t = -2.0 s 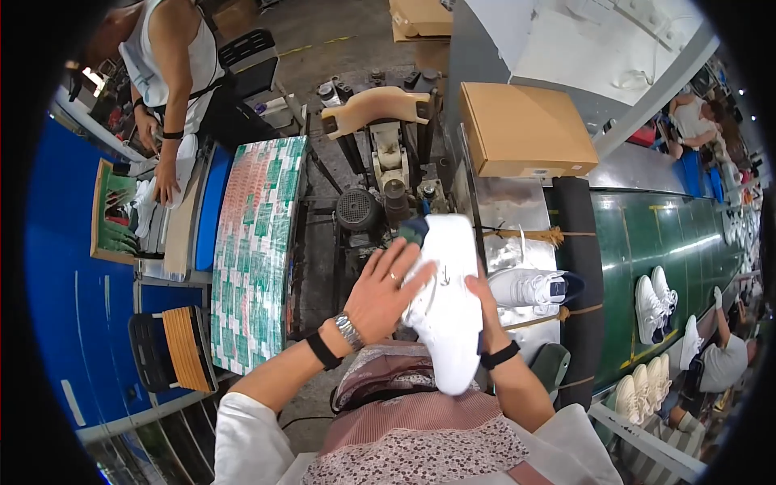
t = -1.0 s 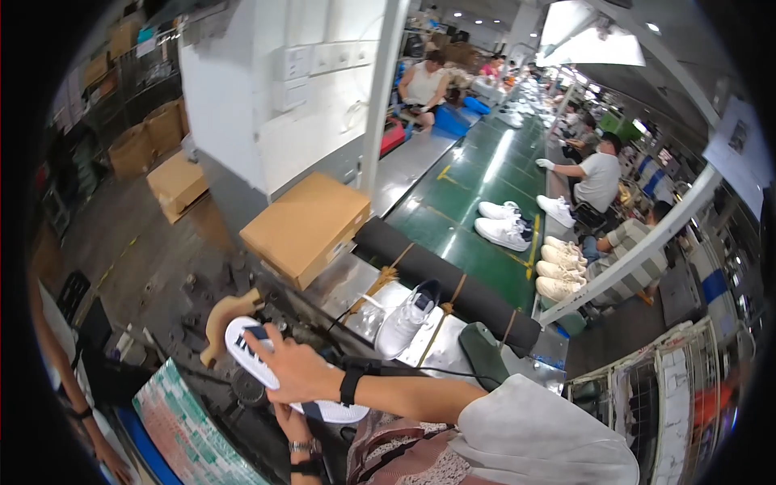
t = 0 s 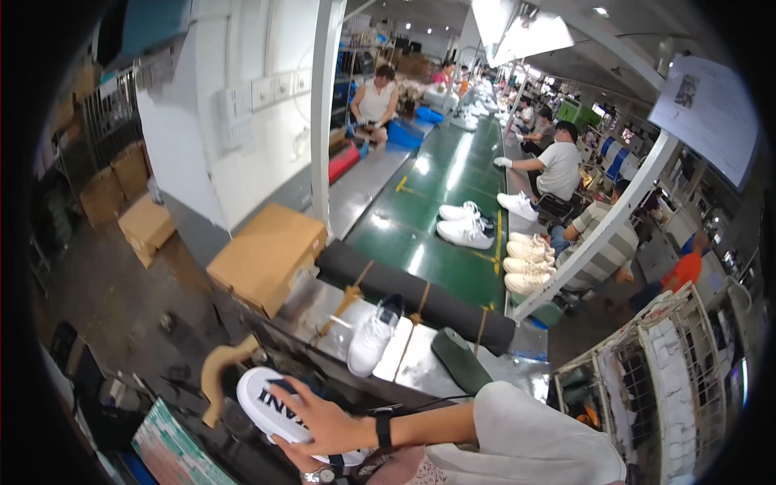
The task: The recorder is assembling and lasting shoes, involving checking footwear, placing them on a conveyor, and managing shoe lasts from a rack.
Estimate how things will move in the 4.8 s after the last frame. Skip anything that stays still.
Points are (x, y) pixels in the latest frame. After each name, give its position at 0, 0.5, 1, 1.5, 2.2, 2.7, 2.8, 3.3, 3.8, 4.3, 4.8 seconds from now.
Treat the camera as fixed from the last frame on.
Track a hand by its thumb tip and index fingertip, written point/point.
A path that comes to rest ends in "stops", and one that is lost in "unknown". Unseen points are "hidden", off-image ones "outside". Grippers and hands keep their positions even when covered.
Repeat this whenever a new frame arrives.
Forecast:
white sneaker with navy collar: (297, 418) outside (377, 398) (402, 351) (438, 336) (438, 312) (437, 313) (448, 282) (464, 260) stops
white sneaker with navy collar: (375, 336) (375, 336) (375, 336) (375, 336) (436, 305) (436, 297) (433, 297) (456, 261) (476, 247) stops
green shoe last: hidden (248, 410) (436, 301) (491, 367) (507, 352) (507, 352) (507, 352) (507, 352) (507, 352) (502, 359) (506, 359)
dark green shoe last: (461, 361) (461, 361) (461, 361) (461, 361) hidden hidden hidden (464, 345) (458, 364) (474, 386) (488, 393)
left hand: (262, 429)/(279, 398) outside (381, 411)/(345, 392) (405, 358)/(376, 339) (426, 340)/(428, 314) (430, 322)/(430, 304) (428, 323)/(425, 307) (456, 288)/(466, 270) (467, 332)/(470, 315) (472, 361)/(471, 358) (473, 385)/(465, 387)
right hand: (295, 431)/(277, 378) (242, 403)/(240, 395) (442, 338)/(461, 293) (484, 378)/(499, 359) (476, 300)/(476, 289) (475, 316)/(477, 307) (475, 312)/(476, 306) (471, 347)/(484, 336) (450, 374)/(453, 360) (474, 391)/(487, 410) (480, 395)/(488, 401)

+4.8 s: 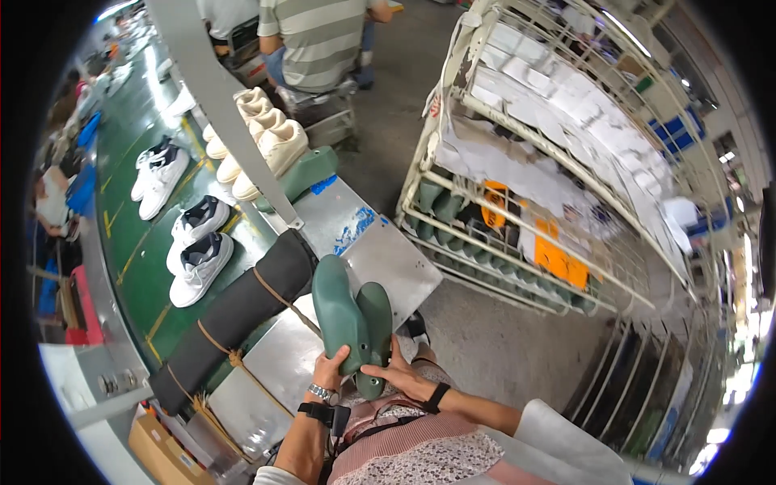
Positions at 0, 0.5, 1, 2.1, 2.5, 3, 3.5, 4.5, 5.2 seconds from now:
green shoe last: (339, 313) (490, 262) hidden hidden hidden hidden hidden hidden hidden
dark green shoe last: (373, 336) (500, 289) hidden hidden hidden hidden hidden hidden hidden
left hand: (352, 351)/(352, 345) (475, 294)/(460, 261) (472, 283)/(470, 269) outside outside outside outside outside outside
right hand: (366, 367)/(385, 334) (511, 280)/(503, 283) (499, 230)/(507, 232) (258, 468)/(228, 470) (361, 446)/(333, 435) (341, 441)/(347, 420) outside outside outside

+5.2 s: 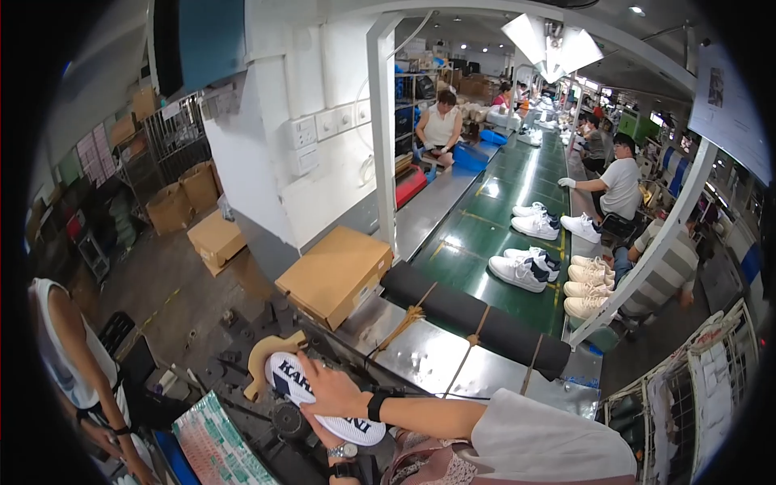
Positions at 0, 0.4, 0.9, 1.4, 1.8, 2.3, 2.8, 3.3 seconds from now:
white sneaker with navy collar: (324, 398) (326, 389) (323, 373) (330, 384) (325, 389) (332, 385) (327, 383) (324, 383)
left hand: (302, 404)/(323, 383) (303, 396)/(323, 375) (320, 391)/(334, 372) (315, 405)/(329, 383) (313, 407)/(329, 381) (348, 393)/(348, 379) (353, 403)/(352, 393) (343, 404)/(342, 412)
right hand: (305, 404)/(303, 351) (308, 393)/(313, 349) (320, 390)/(308, 345) (313, 396)/(328, 364) (315, 400)/(328, 369) (317, 365)/(334, 350) (274, 329)/(290, 340) (279, 377)/(281, 359)

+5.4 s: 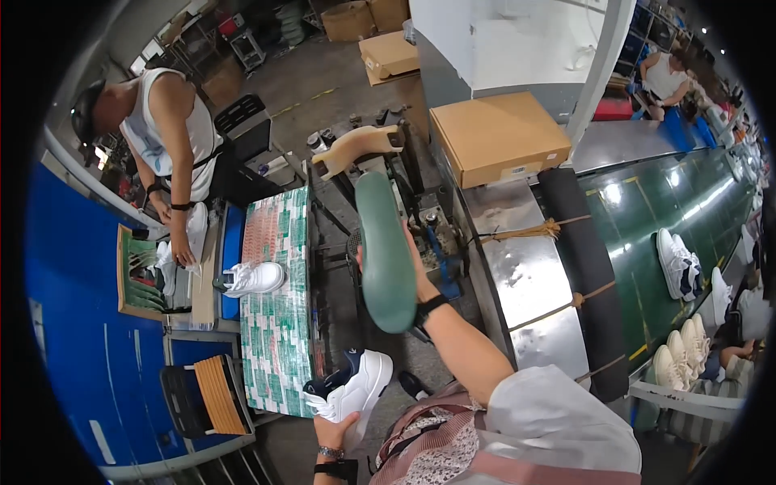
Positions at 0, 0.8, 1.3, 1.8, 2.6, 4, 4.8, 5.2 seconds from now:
white sneaker with navy collar: (352, 390) (495, 299) (517, 297) (549, 262) (544, 257) stops
green shoe last: (386, 252) (568, 358) stops
white sneaker with navy collar: (251, 279) (251, 279) (251, 279) (258, 279) (380, 309) (444, 299) (420, 243) (408, 247)
dark green shoe last: (223, 281) hidden hidden (220, 279) (327, 276) hidden hidden hidden
left hand: (358, 414)/(337, 402) (489, 334)/(474, 285) (488, 325)/(478, 274) (253, 282)/(230, 279) (345, 307)/(332, 308) (425, 299)/(401, 261) (396, 256)/(409, 255) (381, 257)/(415, 243)
right hand: (406, 224)/(367, 233) (577, 328)/(597, 302) (568, 288)/(565, 284) (568, 309)/(582, 301) (433, 290)/(402, 303) (439, 307)/(465, 251) (382, 253)/(396, 190) (379, 260)/(397, 198)

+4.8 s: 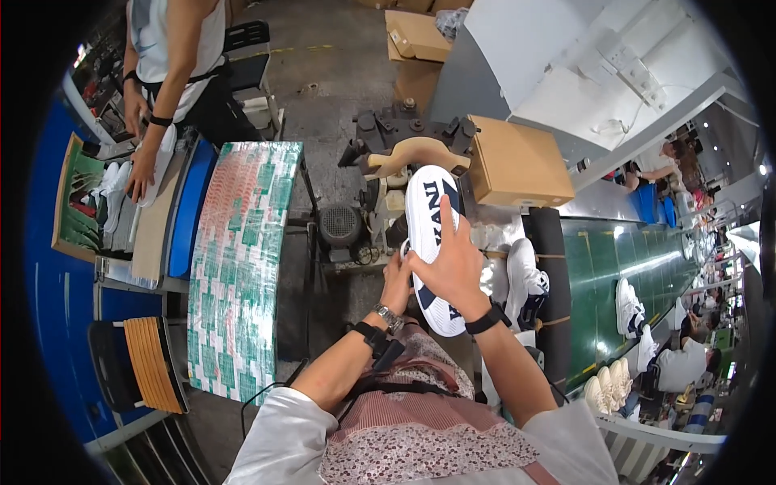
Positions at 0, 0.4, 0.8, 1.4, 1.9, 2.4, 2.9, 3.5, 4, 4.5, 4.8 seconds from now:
white sneaker with navy collar: (526, 284) (526, 284) (526, 284) (526, 284) (526, 284) (526, 284) (526, 284) (515, 281) (595, 313) (615, 323) (615, 320)
green shoe last: (533, 360) (533, 360) (533, 360) (533, 360) (533, 360) (533, 360) (533, 360) (533, 360) (533, 360) (528, 383) (524, 394)
white sneaker with navy collar: (438, 249) (432, 252) (434, 256) (370, 300) (368, 353) (511, 351) (528, 351) (495, 313) (576, 345) (602, 344) (604, 340)
dark green shoe last: hidden hidden hidden (408, 226) (520, 272) (547, 398) (563, 403) (543, 396) (537, 401) (534, 410) (534, 410)
left hand: (402, 253)/(407, 252) (394, 253)/(428, 245) (393, 254)/(426, 248) (328, 309)/(348, 299) (340, 369)/(342, 331) (475, 366)/(491, 319) (486, 354)/(498, 324) (475, 309)/(498, 296) (561, 303)/(577, 301) (589, 320)/(605, 316) (588, 324)/(607, 318)
right hand: (410, 254)/(446, 194) (405, 260)/(448, 204) (406, 265)/(455, 214) (435, 251)/(412, 246) (484, 313)/(501, 277) (535, 395)/(558, 393) (535, 362)/(532, 354) (523, 392)/(542, 392) (525, 390)/(540, 392) (526, 368)/(525, 361) (499, 383)/(511, 375)

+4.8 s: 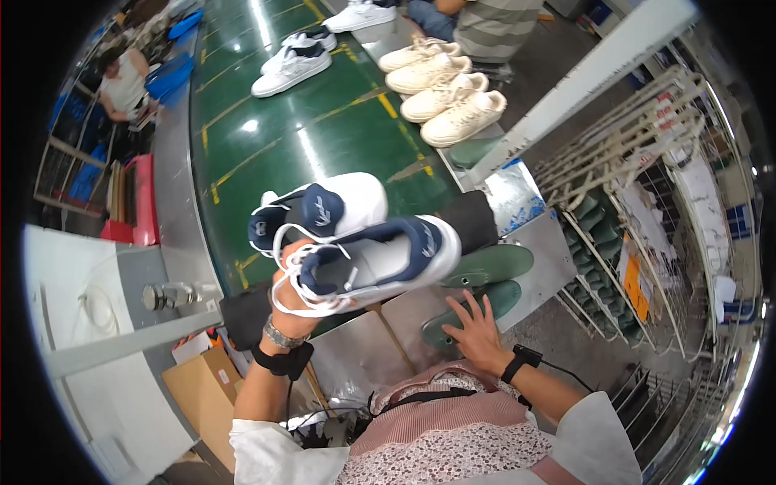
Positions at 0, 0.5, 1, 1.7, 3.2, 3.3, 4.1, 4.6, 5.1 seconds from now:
white sneaker with navy collar: (320, 212) (293, 180) stops
green shoe last: (470, 314) (494, 307) (491, 301) (589, 321) hidden hidden hidden hidden hidden
white sneaker with navy collar: (370, 263) (337, 202) stops
dark green shoe last: (489, 266) (489, 266) (474, 274) (594, 297) hidden hidden hidden hidden hidden
left hand: (352, 303)/(325, 253) (423, 257)/(421, 239) (460, 299)/(441, 286) (580, 323)/(571, 292) outside outside outside outside (381, 479)/outside
right hand: (459, 342)/(446, 329) (483, 314)/(496, 319) (470, 325)/(500, 314) (589, 332)/(578, 325) (547, 343)/(542, 334) (549, 343)/(546, 333) (495, 367)/(491, 348) (410, 476)/(395, 469) outside

